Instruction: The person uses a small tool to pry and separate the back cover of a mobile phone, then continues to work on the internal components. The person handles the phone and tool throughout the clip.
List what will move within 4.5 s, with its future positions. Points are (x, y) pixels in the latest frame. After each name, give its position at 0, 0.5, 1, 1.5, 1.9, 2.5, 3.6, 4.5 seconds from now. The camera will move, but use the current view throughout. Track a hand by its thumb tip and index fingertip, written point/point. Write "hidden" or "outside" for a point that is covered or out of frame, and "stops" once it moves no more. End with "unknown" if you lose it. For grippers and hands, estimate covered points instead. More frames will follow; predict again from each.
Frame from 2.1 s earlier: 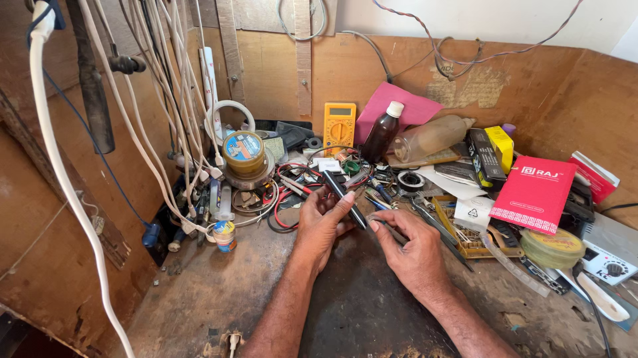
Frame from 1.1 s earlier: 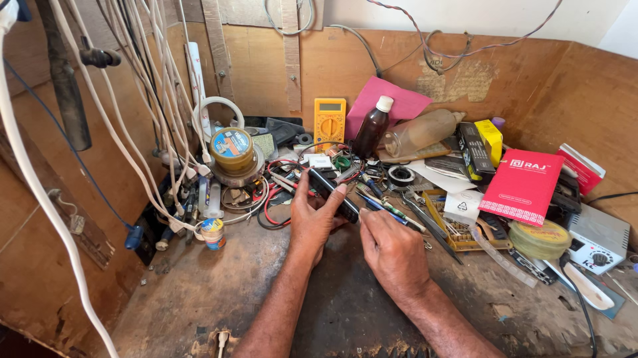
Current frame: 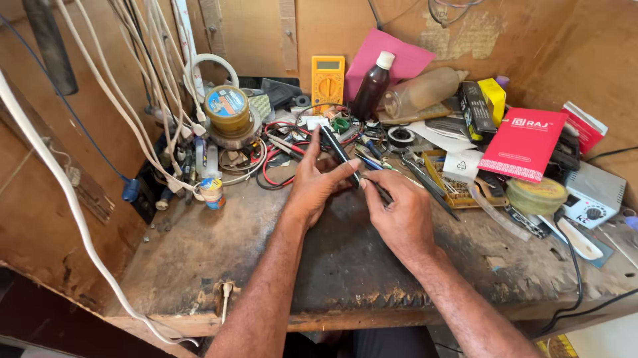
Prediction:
small metal pry tool: (377, 188) (376, 193) (387, 190) (382, 184) (381, 186) (364, 159) (376, 184) (373, 184)
left hand: (354, 166)/(319, 127) (356, 168)/(324, 130) (355, 167)/(322, 132) (351, 157)/(328, 128) (352, 158)/(322, 131) (354, 154)/(328, 132) (347, 166)/(338, 132) (330, 159)/(340, 156)

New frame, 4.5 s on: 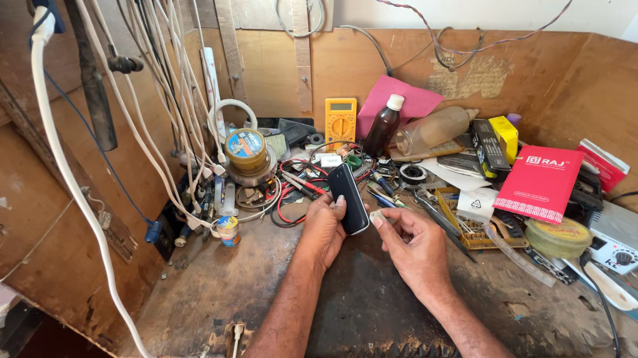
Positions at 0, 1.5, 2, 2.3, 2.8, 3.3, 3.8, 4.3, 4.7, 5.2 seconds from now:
keypad mobile phone: (347, 200) (351, 201) (354, 196) (352, 196) (352, 194) (354, 190) (356, 189) (363, 187) (364, 188) (363, 193)
dark phone back cover: (349, 199) (353, 199) (357, 195) (355, 194) (355, 192) (357, 189) (360, 184) (365, 182) (368, 181) (367, 187)
small metal pry tool: (386, 221) (397, 217) (403, 228) (402, 227) (402, 228) (401, 226) (398, 222) (400, 217) (401, 212) (410, 222)
left hand: (343, 194)/(353, 191) (332, 187)/(337, 169) (360, 190)/(349, 174) (359, 192)/(337, 176) (362, 192)/(330, 163) (364, 185)/(334, 158) (369, 180)/(345, 161) (377, 180)/(340, 161) (378, 180)/(345, 162) (377, 184)/(346, 162)
right hand: (377, 222)/(377, 215) (389, 214)/(390, 204) (387, 221)/(390, 213) (387, 221)/(388, 213) (386, 222)/(390, 214) (388, 217)/(391, 213) (389, 215)/(392, 211) (395, 208)/(400, 215) (400, 213)/(402, 213) (400, 216)/(403, 214)

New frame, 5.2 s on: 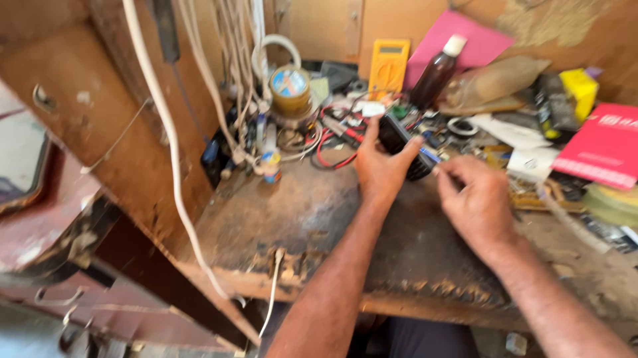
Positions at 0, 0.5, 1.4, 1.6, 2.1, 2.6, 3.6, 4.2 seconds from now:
keypad mobile phone: (404, 146) (401, 150) (396, 149) stops
dark phone back cover: (409, 140) (405, 145) (401, 146) (400, 145) (400, 149) (393, 146) stops
small metal pry tool: (451, 178) (445, 180) (440, 178) (431, 169) (426, 159) (454, 173) (440, 180) (446, 174)
left hand: (420, 137)/(388, 113) (416, 142)/(383, 119) (409, 144)/(381, 114) (410, 144)/(379, 115) (408, 146)/(382, 118) (398, 139)/(373, 119) stops
right hand: (441, 171)/(444, 170) (435, 174)/(437, 169) (430, 173)/(429, 170) (428, 178)/(431, 173) (420, 157)/(424, 162) (439, 168)/(443, 162) (428, 170)/(430, 163) (430, 167)/(430, 161)

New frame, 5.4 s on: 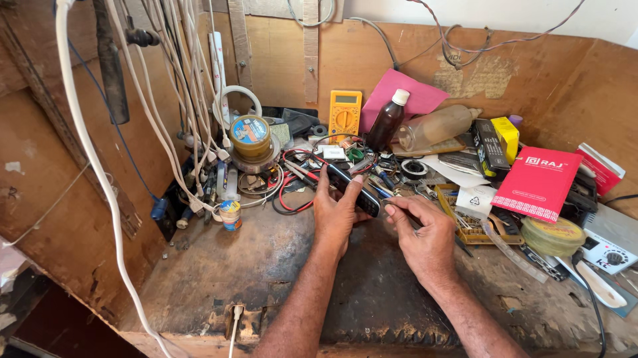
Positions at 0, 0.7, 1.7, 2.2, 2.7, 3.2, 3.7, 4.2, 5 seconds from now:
small metal pry tool: (406, 215) (406, 216) (394, 208) (405, 208) (398, 208) (395, 208) (404, 207) (401, 212) (397, 197)

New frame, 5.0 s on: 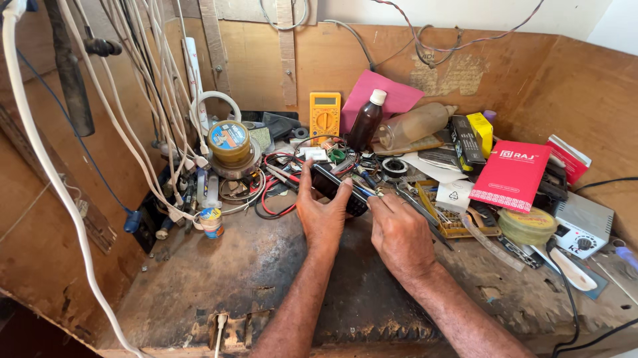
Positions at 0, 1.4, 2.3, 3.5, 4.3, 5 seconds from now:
keypad mobile phone: (338, 190) (336, 190) (339, 193) (339, 192) (342, 189) (350, 193)
dark phone back cover: (341, 185) (338, 186) (341, 191) (341, 187) (346, 185) (361, 183)
small metal pry tool: (379, 196) hidden (388, 217) (374, 208) (387, 215) (397, 207)
left hand: (349, 181)/(314, 157) (345, 182)/(317, 161) (340, 184)/(311, 165) (345, 181)/(322, 163) (360, 190)/(318, 158) (364, 201)/(331, 161)
right hand: (374, 210)/(371, 198) (371, 206)/(370, 197) (371, 212)/(372, 206) (372, 216)/(372, 208) (377, 209)/(377, 205) (387, 197)/(385, 192)

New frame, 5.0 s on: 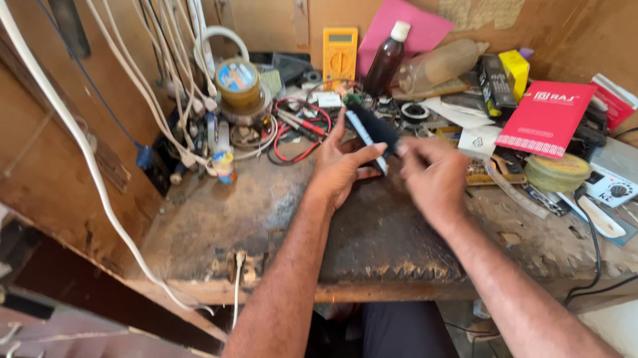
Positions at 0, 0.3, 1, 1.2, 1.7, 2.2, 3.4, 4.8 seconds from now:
keypad mobile phone: (366, 142) (362, 148) (357, 159) (355, 157) (364, 156) (362, 155) (362, 153) (333, 145)
dark phone back cover: (378, 129) (373, 127) (389, 139) (383, 154) stops
small metal pry tool: (415, 156) (409, 162) (414, 164) (421, 164) (405, 164) (385, 148) (388, 161) (396, 144)
white and red phone battery: hidden hidden (356, 168) (353, 166) (364, 167) (363, 166) (369, 161) (371, 157)
left hand: (381, 150)/(345, 108) (370, 149)/(347, 111) (336, 130)/(367, 138) (332, 127)/(363, 136) (346, 129)/(368, 131) (344, 129)/(362, 131) (342, 128)/(361, 129) (307, 129)/(328, 119)
right hand: (404, 145)/(403, 140) (399, 154)/(400, 148) (404, 158)/(407, 152) (411, 152)/(412, 147) (395, 159)/(392, 148) (377, 157)/(378, 132) (363, 172)/(375, 158) (374, 159)/(399, 133)

